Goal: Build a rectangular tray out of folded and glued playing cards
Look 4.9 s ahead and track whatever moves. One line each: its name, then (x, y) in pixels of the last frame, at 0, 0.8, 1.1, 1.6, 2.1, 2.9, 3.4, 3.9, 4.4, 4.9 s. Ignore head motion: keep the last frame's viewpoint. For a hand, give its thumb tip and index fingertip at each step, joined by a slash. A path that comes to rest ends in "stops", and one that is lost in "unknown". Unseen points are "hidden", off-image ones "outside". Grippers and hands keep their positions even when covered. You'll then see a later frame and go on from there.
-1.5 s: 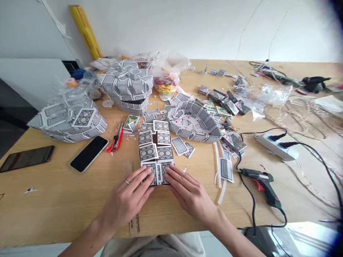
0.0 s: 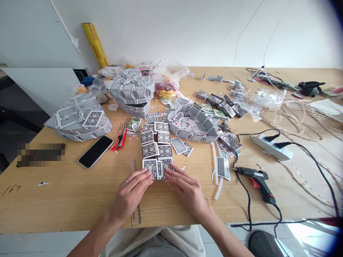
left hand: (149, 182)/(155, 177) (137, 150)/(130, 161) (140, 151)/(132, 161) stops
right hand: (171, 181)/(163, 176) (176, 147)/(172, 144) (173, 148)/(169, 145) stops

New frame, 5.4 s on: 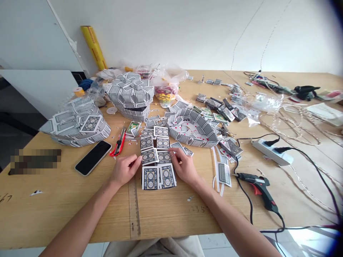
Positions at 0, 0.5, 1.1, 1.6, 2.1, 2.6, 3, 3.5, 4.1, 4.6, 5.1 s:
black hot glue gun with red trigger: (260, 185) (260, 185) (260, 185) (260, 185) (260, 183) (259, 182) (276, 181) (225, 185) (201, 182) (212, 167) (211, 164)
right hand: (171, 154)/(168, 152) (171, 154)/(168, 152) (172, 154)/(168, 152) (171, 154)/(167, 152) (244, 159)/(247, 157) (250, 185)/(258, 191) (267, 185)/(269, 192) (227, 189)/(236, 190) (210, 192)/(209, 187) (216, 176)/(215, 172) (218, 175)/(217, 174)

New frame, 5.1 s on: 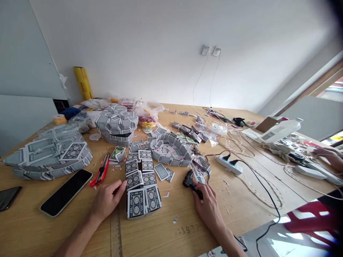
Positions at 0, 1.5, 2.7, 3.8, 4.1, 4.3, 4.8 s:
right hand: (196, 192)/(195, 190) (164, 172)/(162, 172) (157, 169)/(163, 178) stops

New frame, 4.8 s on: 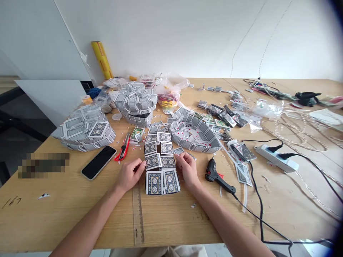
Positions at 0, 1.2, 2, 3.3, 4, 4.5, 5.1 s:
left hand: (145, 163)/(139, 172) (145, 163)/(139, 172) (145, 162)/(139, 172) (145, 163)/(138, 172) (145, 163)/(138, 172) (145, 162)/(138, 172) (144, 162)/(144, 153)

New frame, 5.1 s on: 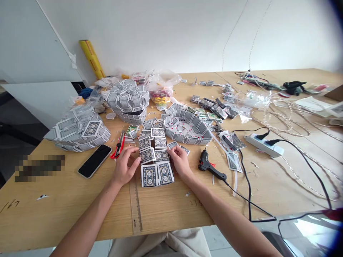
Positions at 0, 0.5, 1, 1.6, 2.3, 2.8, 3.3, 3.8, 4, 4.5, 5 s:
black patterned playing card: (91, 128) (91, 128) (91, 128) (91, 128) (82, 144) (143, 230) (149, 205) stops
left hand: (139, 157)/(139, 150) (142, 160)/(146, 146) (138, 157)/(142, 144) (94, 139)/(94, 132) (77, 144)/(72, 142) (132, 235)/(135, 246) (140, 233)/(137, 204) (142, 234)/(141, 207) (144, 234)/(142, 207) stops
right hand: (167, 148)/(173, 155) (167, 148)/(173, 155) (166, 148)/(172, 155) (166, 148)/(172, 155) (171, 146)/(177, 153) (149, 222)/(149, 214) (150, 201)/(146, 193) (149, 199)/(146, 194) (148, 200)/(145, 196) (148, 201)/(145, 196) (148, 201)/(146, 198)

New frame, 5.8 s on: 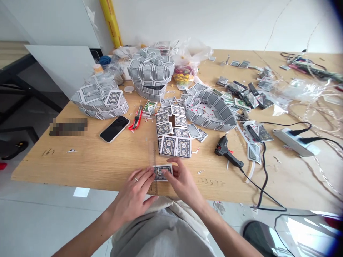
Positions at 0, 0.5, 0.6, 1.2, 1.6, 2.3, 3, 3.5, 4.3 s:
black patterned playing card: (162, 173) (162, 172) (162, 172) (162, 172) (159, 173) (156, 172) (157, 172) (160, 172) (194, 174)
left hand: (157, 194)/(158, 176) (157, 194)/(157, 176) (157, 194)/(157, 176) (157, 194)/(158, 176) (157, 194)/(158, 174) (157, 194)/(158, 176) (157, 194)/(158, 176) (157, 193)/(159, 176) (119, 121)/(122, 115)
right hand: (163, 169)/(167, 163) (167, 170)/(164, 164) (167, 170)/(164, 164) (165, 171)/(164, 163) (157, 189)/(161, 167) (156, 176)/(160, 165) (157, 174)/(160, 162) (161, 186)/(162, 177) (199, 175)/(199, 165)

